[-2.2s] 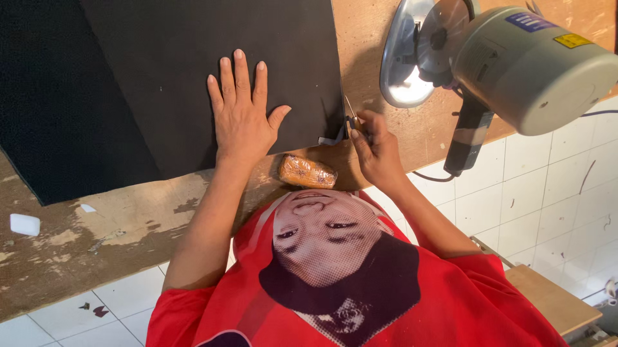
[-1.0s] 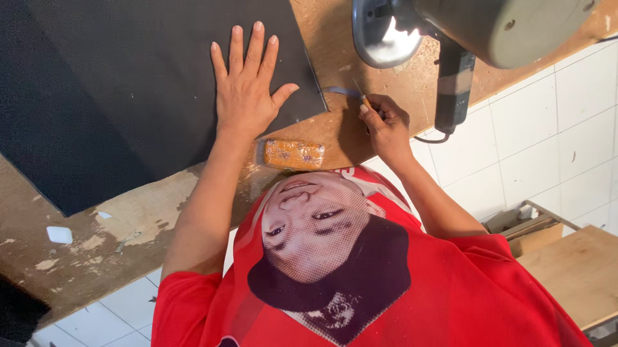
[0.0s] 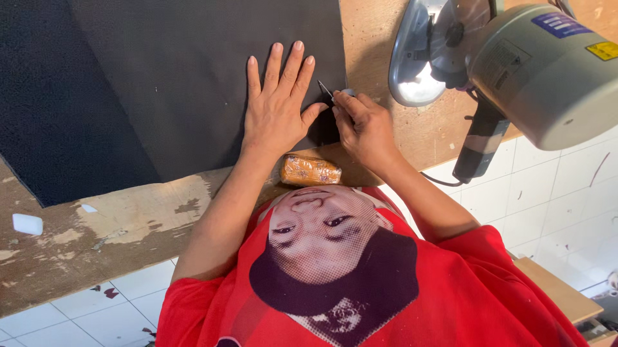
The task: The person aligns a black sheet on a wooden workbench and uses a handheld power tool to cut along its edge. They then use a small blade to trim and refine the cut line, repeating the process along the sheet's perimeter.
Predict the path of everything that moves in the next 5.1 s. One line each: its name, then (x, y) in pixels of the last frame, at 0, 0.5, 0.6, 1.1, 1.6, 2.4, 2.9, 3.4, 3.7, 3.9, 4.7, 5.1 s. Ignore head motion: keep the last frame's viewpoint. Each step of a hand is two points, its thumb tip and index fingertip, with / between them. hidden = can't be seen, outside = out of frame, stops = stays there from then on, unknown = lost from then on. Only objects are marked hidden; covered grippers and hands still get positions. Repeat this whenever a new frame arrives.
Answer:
small pointed blade with wooden handle: (333, 98) (334, 98) (333, 97) (331, 90) (335, 75) (340, 76) (336, 85) (341, 87) (337, 84) (339, 83) (348, 93) (361, 87)
left hand: (323, 106)/(308, 57) (323, 104)/(308, 53) (324, 103)/(308, 52) (326, 102)/(312, 51) (323, 101)/(320, 72) (329, 121)/(328, 95) (324, 131)/(331, 96) (322, 130)/(329, 98) (324, 130)/(329, 100) (325, 131)/(330, 99) (333, 141)/(337, 105) (339, 145)/(341, 113)
right hand: (337, 109)/(336, 95) (338, 112)/(337, 96) (338, 111)/(337, 95) (339, 103)/(336, 92) (344, 90)/(353, 92) (350, 88)/(352, 83) (355, 109)/(352, 90) (351, 92)/(349, 92) (352, 101)/(352, 88) (355, 101)/(351, 91) (369, 116)/(362, 95) (360, 92)/(360, 97)

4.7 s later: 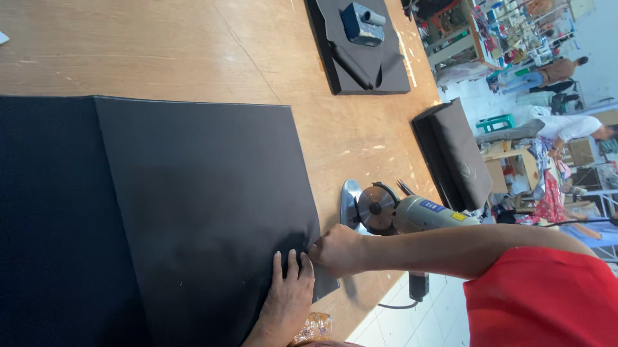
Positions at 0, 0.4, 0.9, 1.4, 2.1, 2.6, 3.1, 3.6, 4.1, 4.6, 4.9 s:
small pointed blade with wooden handle: (311, 252) (319, 246) (315, 249) (320, 244) (322, 248) hidden hidden hidden (317, 240) stops
left hand: (309, 290)/(305, 262) (314, 293)/(309, 267) (314, 288)/(311, 259) (314, 289)/(311, 263) (316, 287)/(313, 260) (312, 269)/(311, 245) (306, 275)/(305, 246) (307, 270)/(306, 246) (318, 270)/(311, 248) stops
right hand: (330, 266)/(321, 252) (320, 250)/(320, 253) (338, 261)/(326, 249) (322, 250)/(323, 250) (325, 251)/(325, 250) (312, 255)/(313, 247) (302, 251)/(306, 245) (307, 252)/(305, 246) (319, 246)/(321, 244) (325, 245)/(324, 241) (326, 246)/(328, 241)

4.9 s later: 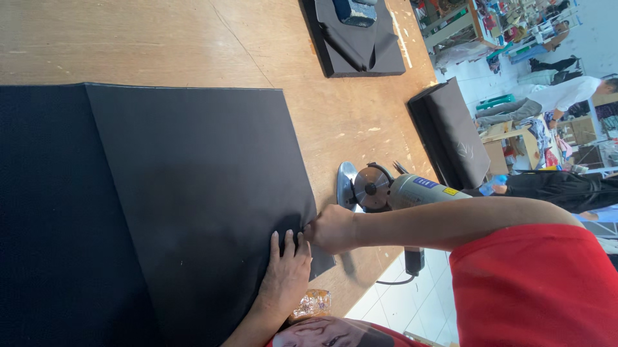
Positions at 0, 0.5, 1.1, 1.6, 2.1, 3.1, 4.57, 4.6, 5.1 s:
right hand: (317, 239)/(319, 234) (318, 237)/(317, 235) (313, 237)/(315, 235) (310, 232)/(312, 231) (318, 239)/(318, 233) (312, 230)/(313, 227) (310, 233)/(315, 229) (311, 234)/(315, 230) (304, 233)/(308, 229)

